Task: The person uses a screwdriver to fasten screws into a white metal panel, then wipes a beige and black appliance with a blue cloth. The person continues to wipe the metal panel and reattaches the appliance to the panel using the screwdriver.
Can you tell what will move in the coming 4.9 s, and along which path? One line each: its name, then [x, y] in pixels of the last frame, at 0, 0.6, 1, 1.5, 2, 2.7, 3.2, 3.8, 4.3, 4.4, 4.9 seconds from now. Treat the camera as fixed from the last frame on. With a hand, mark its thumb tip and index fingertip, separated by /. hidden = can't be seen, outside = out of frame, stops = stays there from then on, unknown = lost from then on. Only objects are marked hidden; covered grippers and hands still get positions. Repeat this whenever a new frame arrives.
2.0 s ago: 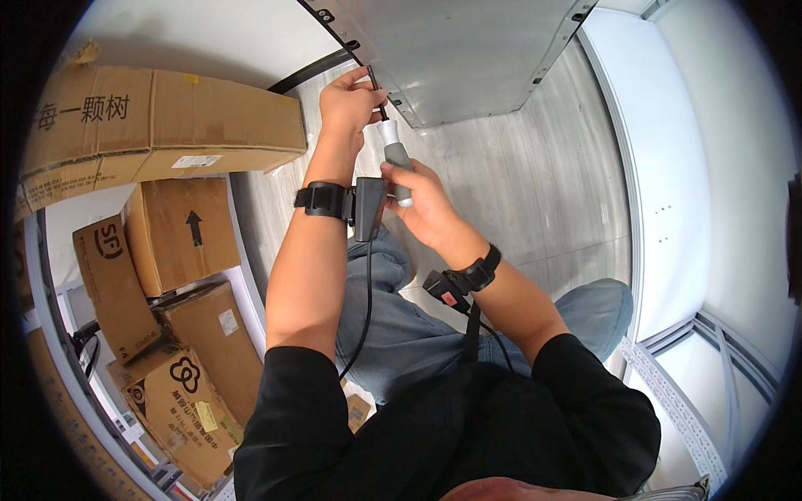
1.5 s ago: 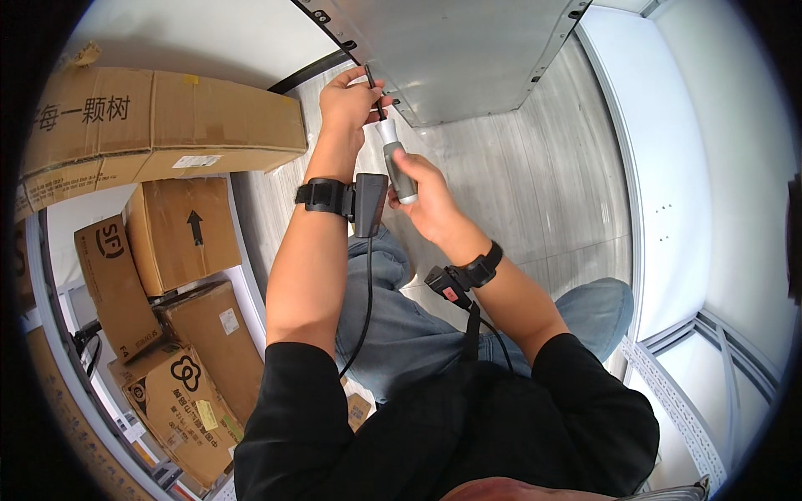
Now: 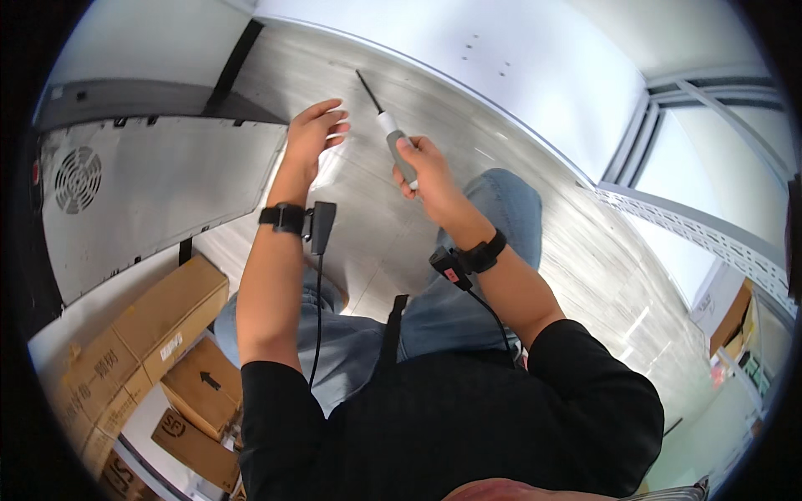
gray and white screwdriver: [391, 132] [511, 115] [504, 110] [421, 111] [284, 196] [258, 237] [243, 246] stops
small metal screw: [475, 36] [475, 36] [481, 40] [356, 48] [204, 199] [201, 232] [191, 234] [191, 233] [188, 238] stops
left hand: [336, 112]/[341, 103] [476, 50]/[468, 43] [479, 49]/[477, 49] [359, 51]/[370, 53] [223, 174]/[229, 170] [217, 219]/[224, 212] [205, 220]/[209, 214] [205, 219]/[211, 215] [208, 223]/[211, 215] stops
right hand: [401, 137]/[397, 149] [520, 128]/[510, 131] [513, 124]/[502, 126] [441, 125]/[435, 117] [303, 201]/[302, 192] [267, 248]/[269, 240] [250, 256]/[254, 251] [250, 252]/[254, 249] [247, 256]/[256, 257] [251, 251]/[257, 258] [253, 249]/[258, 256]

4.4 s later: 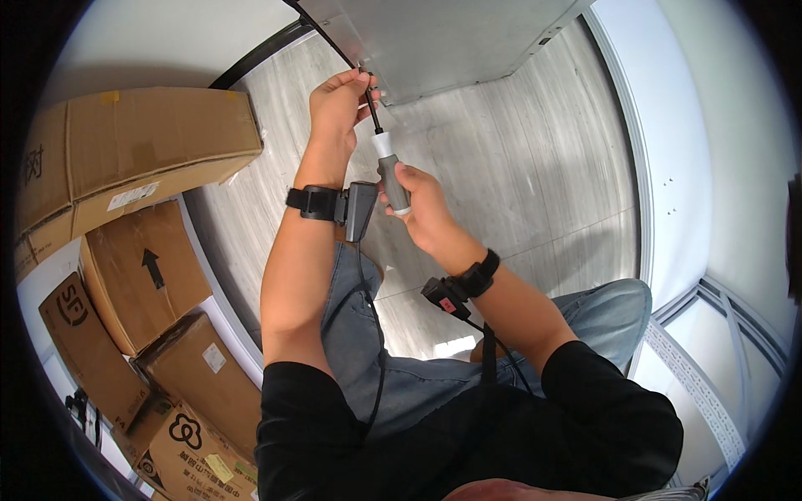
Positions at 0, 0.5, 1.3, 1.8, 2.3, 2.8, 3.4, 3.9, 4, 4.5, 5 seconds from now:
gray and white screwdriver: [382, 145] [387, 144] [389, 143] [390, 141] [392, 141] [406, 156] [626, 197] [644, 231] [641, 236] [642, 213] [573, 171]
small metal screw: [670, 179] [670, 179] [670, 179] [670, 179] [670, 179] [670, 179] [670, 179] [670, 179] [670, 179] [658, 166] [568, 105]
left hand: [360, 77]/[364, 70] [365, 81]/[369, 72] [372, 83]/[371, 74] [377, 83]/[372, 73] [378, 81]/[375, 71] [388, 94]/[385, 81] [626, 145]/[621, 137] [651, 177]/[650, 166] [651, 176]/[650, 166] [649, 153]/[647, 156] [524, 87]/[534, 95]
right hand: [396, 161]/[387, 174] [405, 162]/[394, 174] [412, 159]/[388, 178] [416, 157]/[390, 175] [418, 161]/[392, 179] [437, 176]/[410, 189] [627, 212]/[613, 209] [641, 242]/[632, 238] [640, 246]/[630, 244] [637, 228]/[638, 222] [579, 198]/[579, 178]

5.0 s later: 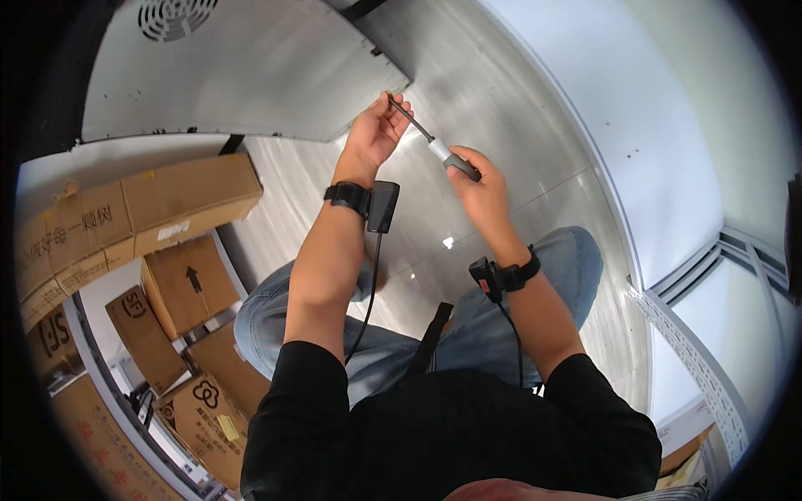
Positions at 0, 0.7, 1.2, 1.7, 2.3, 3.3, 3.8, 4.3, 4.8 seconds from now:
gray and white screwdriver: [437, 147] [371, 169] [350, 167] [333, 171] stops
small metal screw: [390, 96] [324, 146] [309, 139] [297, 135] stops
left hand: [381, 92]/[391, 95] [328, 140]/[336, 140] [317, 135]/[325, 133] [305, 135]/[314, 129] stops
right hand: [449, 169]/[451, 151] [382, 182]/[382, 169] [355, 181]/[361, 169] [337, 182]/[342, 178] [336, 178]/[342, 178] [338, 174]/[340, 184] [335, 175]/[337, 187] [339, 175]/[340, 187] [343, 172]/[338, 188]

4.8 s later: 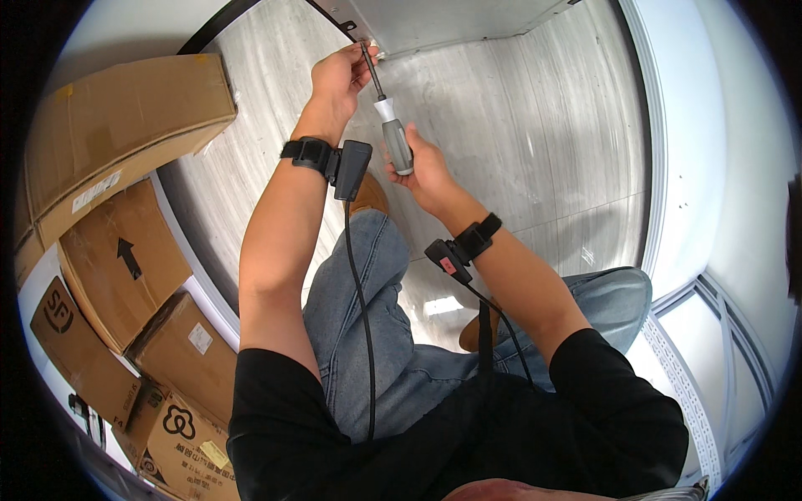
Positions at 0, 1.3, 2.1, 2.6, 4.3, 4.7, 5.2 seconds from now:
gray and white screwdriver: [385, 110] [426, 140] [631, 201] [626, 215] [410, 130] [392, 131] [392, 128]
small metal screw: [681, 176] [681, 176] [681, 176] [669, 159] [378, 80] [368, 77] [381, 72]
left hand: [355, 49]/[367, 42] [385, 57]/[392, 57] [660, 165]/[663, 153] [660, 148]/[658, 145] [373, 72]/[377, 77] [360, 73]/[366, 76] [373, 73]/[381, 71]
right hand: [408, 125]/[389, 144] [431, 163]/[426, 169] [625, 213]/[619, 202] [621, 229]/[616, 217] [417, 143]/[421, 149] [395, 145]/[400, 148] [399, 142]/[393, 147]

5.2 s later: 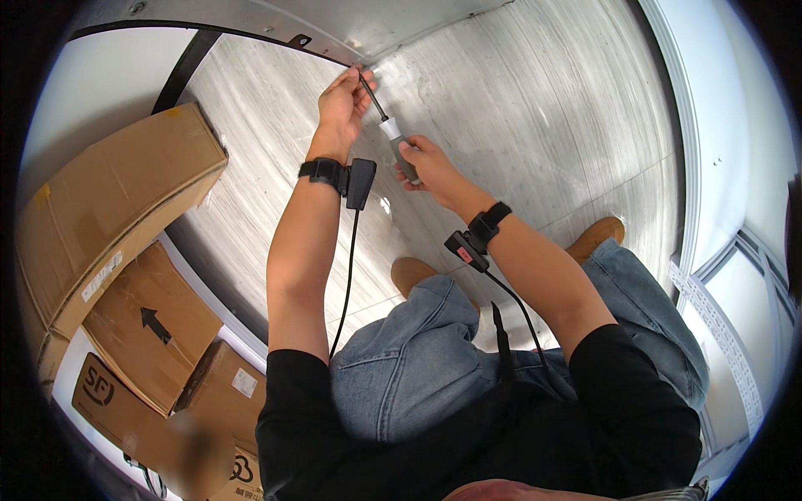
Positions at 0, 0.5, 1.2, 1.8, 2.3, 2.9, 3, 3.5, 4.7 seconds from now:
gray and white screwdriver: [390, 129] [388, 124] [387, 121] [390, 120] [388, 120] [390, 118] [391, 117] [392, 116] [773, 150]
left hand: [352, 73]/[362, 68] [351, 67]/[359, 66] [356, 77]/[359, 67] [363, 79]/[364, 68] [368, 84]/[370, 76] [371, 81]/[372, 80] [370, 81]/[372, 79] [371, 82]/[362, 65] [721, 89]/[710, 88]
right hand: [401, 144]/[397, 149] [399, 139]/[395, 144] [399, 135]/[398, 147] [397, 141]/[397, 150] [398, 138]/[398, 152] [414, 132]/[401, 153] [417, 132]/[404, 153] [415, 128]/[404, 151] [778, 168]/[768, 176]

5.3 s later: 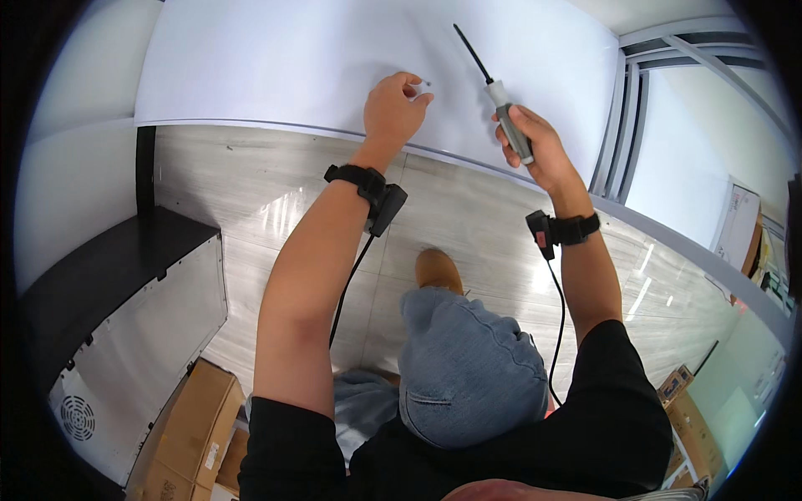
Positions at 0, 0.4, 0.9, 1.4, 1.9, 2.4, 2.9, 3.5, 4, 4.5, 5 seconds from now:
gray and white screwdriver: [497, 95] [481, 88] [304, 176] [246, 247] [228, 259] [241, 268] [236, 269] [230, 266] stops
small metal screw: [429, 84] [424, 75] [211, 205] [188, 284] [187, 268] [188, 266] [178, 267] [175, 266] [171, 276] [168, 286] [168, 287]
left hand: [425, 97]/[415, 86] [421, 75]/[418, 76] [224, 184]/[230, 178] [200, 248]/[203, 244] [201, 230]/[205, 227] [196, 241]/[201, 237] [186, 246]/[190, 240] stops
right hand: [514, 103]/[495, 121] [502, 97]/[484, 112] [321, 180]/[315, 166] [254, 255]/[254, 230] [242, 273]/[242, 241] [253, 284]/[262, 268] [247, 284]/[253, 268] [242, 282]/[250, 262] [244, 281]/[255, 265] [241, 271]/[253, 255] [246, 257]/[250, 265]

